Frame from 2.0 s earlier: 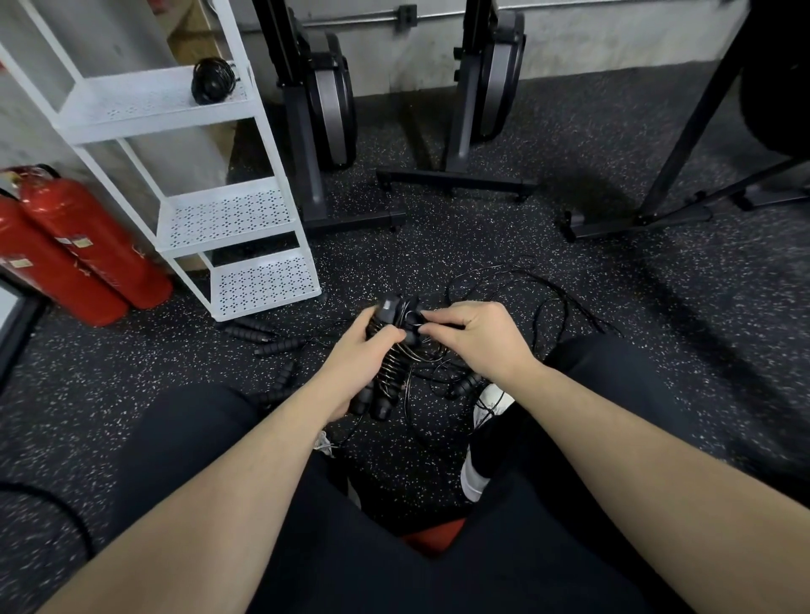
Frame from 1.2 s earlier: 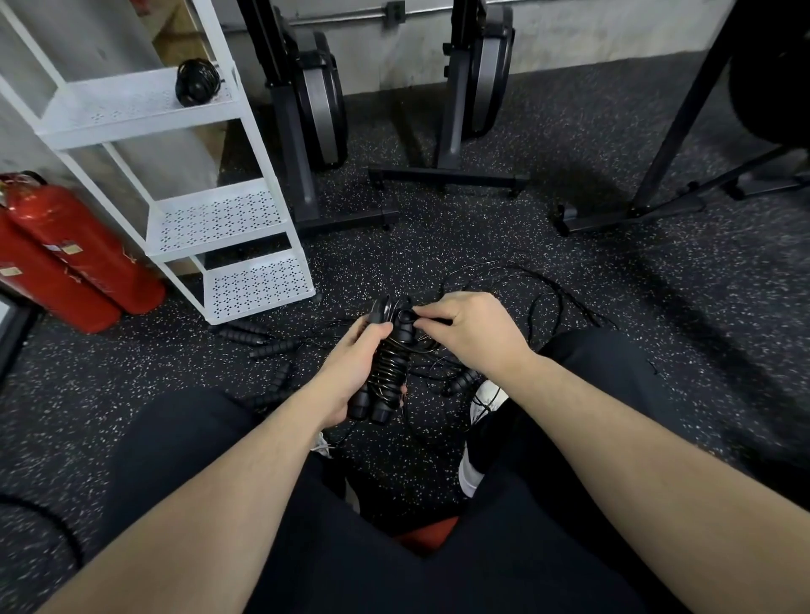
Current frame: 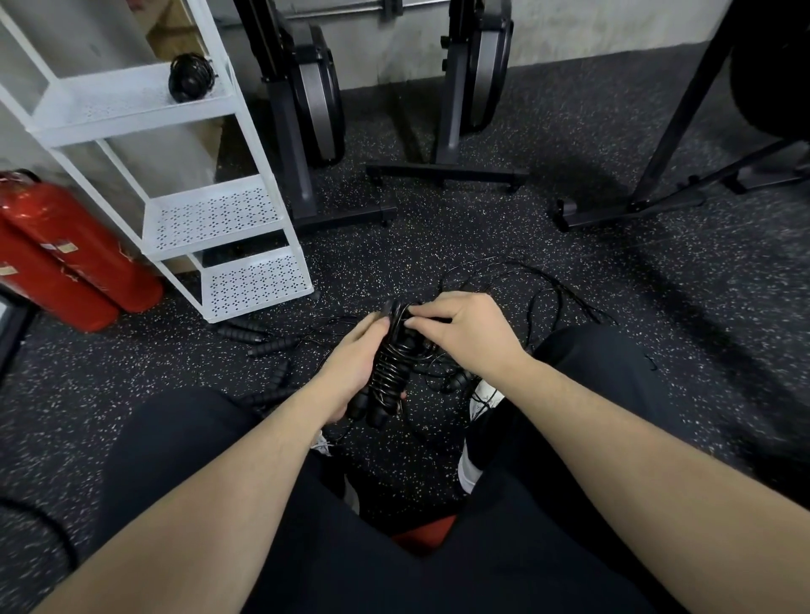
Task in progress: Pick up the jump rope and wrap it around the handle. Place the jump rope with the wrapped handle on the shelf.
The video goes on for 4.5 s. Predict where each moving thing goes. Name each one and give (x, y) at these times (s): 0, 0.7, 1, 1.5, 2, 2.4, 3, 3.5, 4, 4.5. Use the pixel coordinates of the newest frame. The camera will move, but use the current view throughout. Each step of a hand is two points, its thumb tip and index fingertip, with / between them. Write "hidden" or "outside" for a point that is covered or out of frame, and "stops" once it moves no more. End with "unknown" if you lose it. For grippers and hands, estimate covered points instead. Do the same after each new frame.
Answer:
black jump rope with foam handles: (392, 365) (385, 363) (387, 365) (394, 356) (403, 357) (382, 314) (304, 151) (135, 13) (85, 34) (129, 63)
left hand: (391, 316)/(403, 313) (390, 316)/(399, 317) (394, 321)/(401, 323) (403, 316)/(396, 304) (409, 326)/(401, 320) (383, 269)/(382, 276) (290, 155)/(283, 132) (164, 46)/(171, 44) (103, 51)/(103, 57) (129, 74)/(117, 68)
right hand: (409, 319)/(408, 310) (410, 316)/(410, 301) (415, 324)/(398, 310) (403, 304)/(399, 305) (444, 280)/(440, 279) (409, 291)/(397, 276) (307, 153)/(312, 147) (162, 19)/(167, 38) (167, 96)/(154, 75) (210, 126)/(203, 100)

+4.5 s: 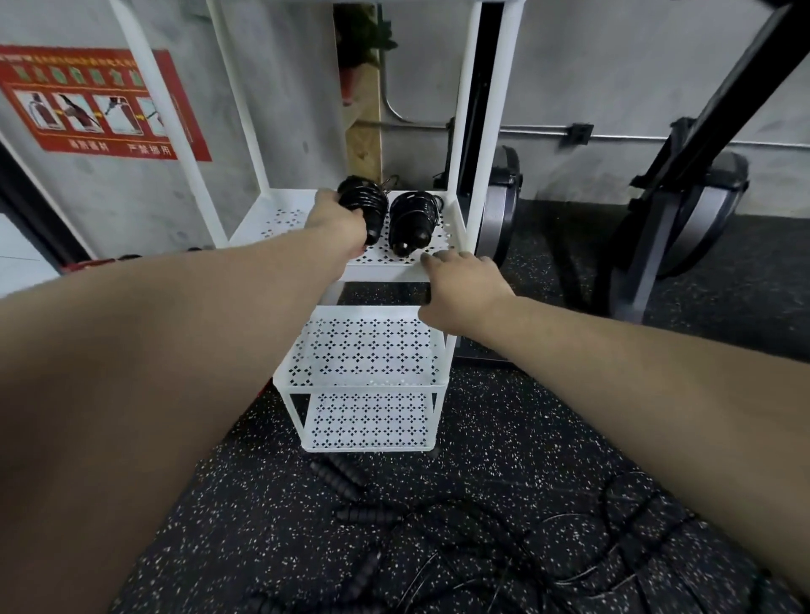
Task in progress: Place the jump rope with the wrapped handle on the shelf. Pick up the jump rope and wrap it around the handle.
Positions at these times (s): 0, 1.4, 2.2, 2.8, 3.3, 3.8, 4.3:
black jump rope with foam handles: (363, 209) (444, 298) stops
black jump rope with foam handles: (297, 605) (297, 605) (297, 605) outside outside outside outside
left hand: (355, 215)/(341, 202) (525, 533)/(525, 501) outside/(396, 589) outside/(389, 612) (433, 593)/(433, 592) outside outside
right hand: (432, 302)/(429, 262) (574, 563)/(550, 531) outside outside outside outside outside

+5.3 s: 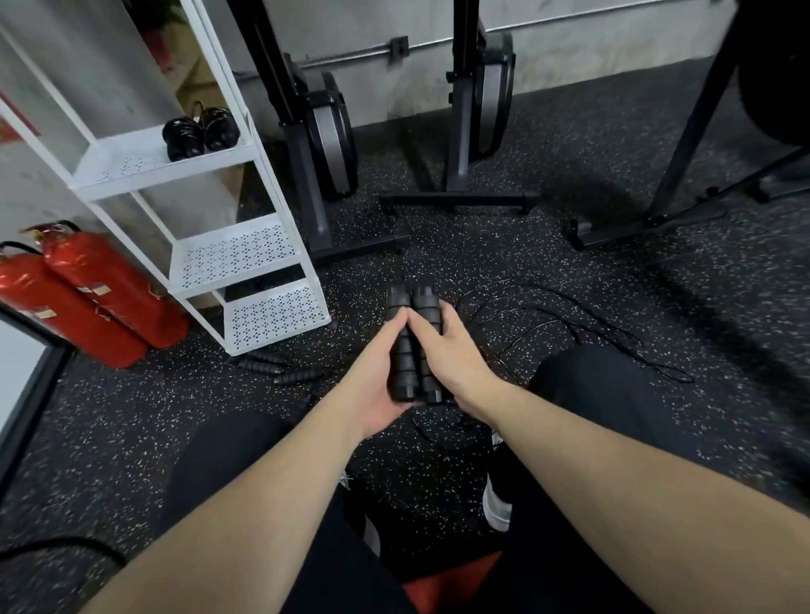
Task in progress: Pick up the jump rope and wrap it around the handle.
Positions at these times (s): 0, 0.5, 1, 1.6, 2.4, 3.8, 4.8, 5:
black jump rope with foam handles: (415, 344) (391, 352) (397, 352) (407, 351) (358, 323) (351, 329) (326, 336) (318, 336)
left hand: (410, 313)/(433, 318) (407, 359)/(415, 337) (407, 371)/(422, 352) (429, 373)/(426, 357) (379, 323)/(384, 306) (373, 326)/(381, 315) (347, 322)/(348, 324) (340, 327)/(340, 329)
right hand: (408, 308)/(411, 301) (431, 316)/(438, 283) (411, 323)/(409, 321) (441, 269)/(453, 288) (412, 323)/(415, 341) (399, 338)/(394, 347) (453, 344)/(454, 342) (458, 332)/(458, 332)

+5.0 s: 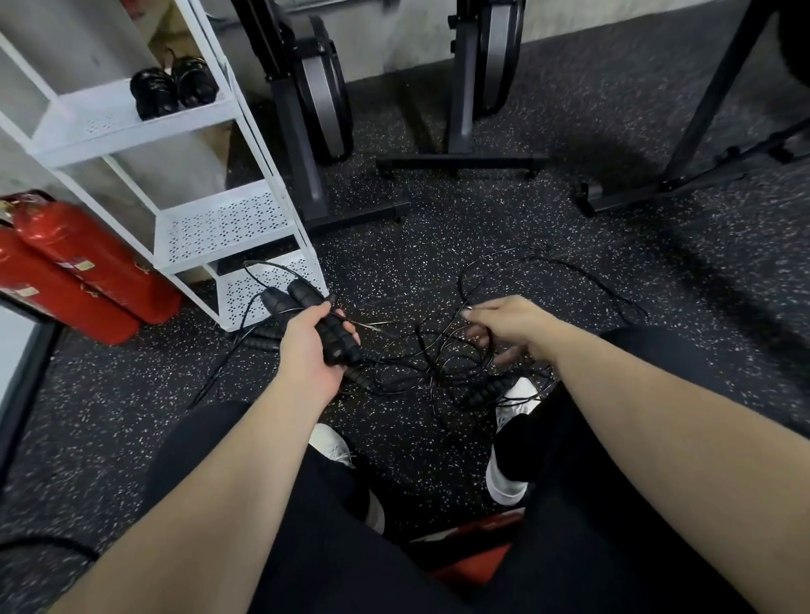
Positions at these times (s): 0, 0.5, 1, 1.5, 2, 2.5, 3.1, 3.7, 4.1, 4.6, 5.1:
black jump rope with foam handles: (314, 320) (299, 328) (331, 307) (339, 320) (387, 332) (389, 331) (355, 325) (358, 318) (376, 340) (387, 333) (392, 342)
left hand: (337, 308)/(337, 310) (323, 313)/(323, 311) (346, 290)/(353, 287) (360, 298)/(368, 302) (416, 333)/(413, 321) (413, 343)/(404, 331) (383, 330)/(375, 319) (383, 321)/(380, 302) (399, 344)/(389, 338) (409, 349)/(392, 349) (427, 294)/(432, 315)
right hand: (465, 311)/(465, 310) (489, 308)/(481, 298) (417, 354)/(426, 338) (409, 318)/(402, 332) (456, 268)/(437, 281) (453, 269)/(441, 288) (445, 291)/(446, 312) (449, 307)/(459, 317) (444, 313)/(461, 329) (435, 292)/(451, 289) (443, 273)/(448, 274)

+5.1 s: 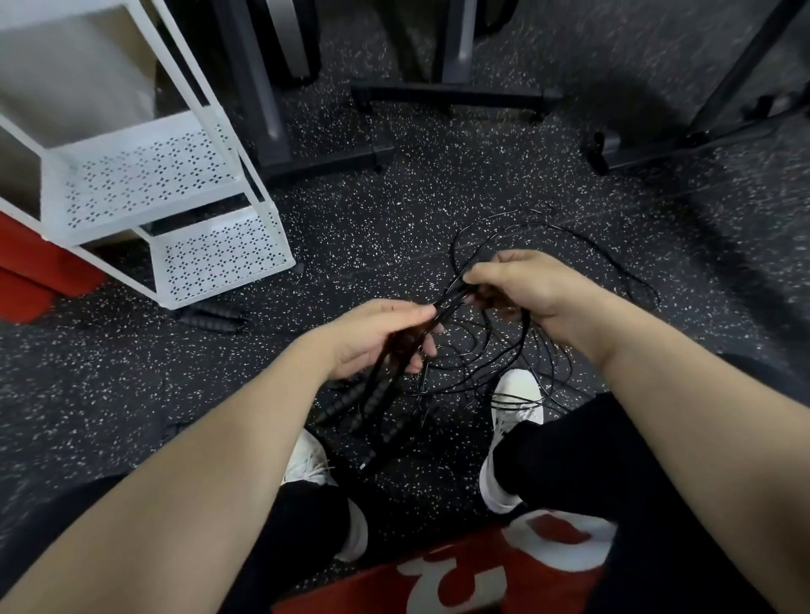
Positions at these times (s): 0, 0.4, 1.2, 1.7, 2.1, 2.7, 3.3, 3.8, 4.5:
black jump rope with foam handles: (386, 373) (389, 387) (349, 410) (358, 403) (426, 396) (401, 390) (456, 424) (465, 462) (469, 419)
left hand: (436, 308)/(440, 333) (447, 306)/(452, 319) (363, 214)/(390, 228) (356, 222)/(360, 236) (472, 344)/(460, 321) (358, 220)/(374, 229) (463, 386)/(458, 352) (445, 355)/(446, 353) (385, 365)/(374, 374)
right hand: (459, 278)/(464, 278) (443, 275)/(448, 311) (428, 301)/(463, 209) (462, 231)/(463, 280) (499, 171)/(513, 230) (409, 332)/(414, 343) (501, 206)/(495, 256) (453, 259)/(410, 276) (451, 279)/(483, 331)

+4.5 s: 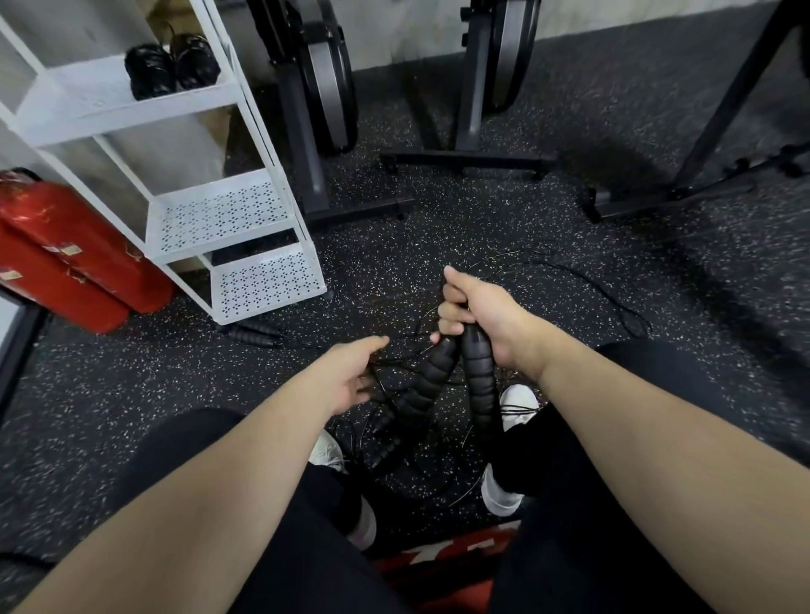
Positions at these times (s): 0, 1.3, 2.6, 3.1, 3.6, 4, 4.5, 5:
black jump rope with foam handles: (456, 377) (423, 319) (365, 336) (351, 339) (395, 354) (436, 402) (412, 416) (401, 353)
left hand: (394, 340)/(387, 351) (424, 354)/(429, 327) (393, 346)/(392, 346) (378, 348)/(388, 356) (410, 401)/(422, 388) (403, 453)/(418, 396) (417, 429)/(398, 401) (421, 374)/(404, 348)
right hand: (441, 270)/(460, 300) (465, 240)/(459, 255) (402, 391)/(379, 356) (444, 372)/(441, 387) (442, 360)/(453, 365) (440, 370)/(444, 370) (390, 379)/(400, 387) (412, 359)/(423, 380)

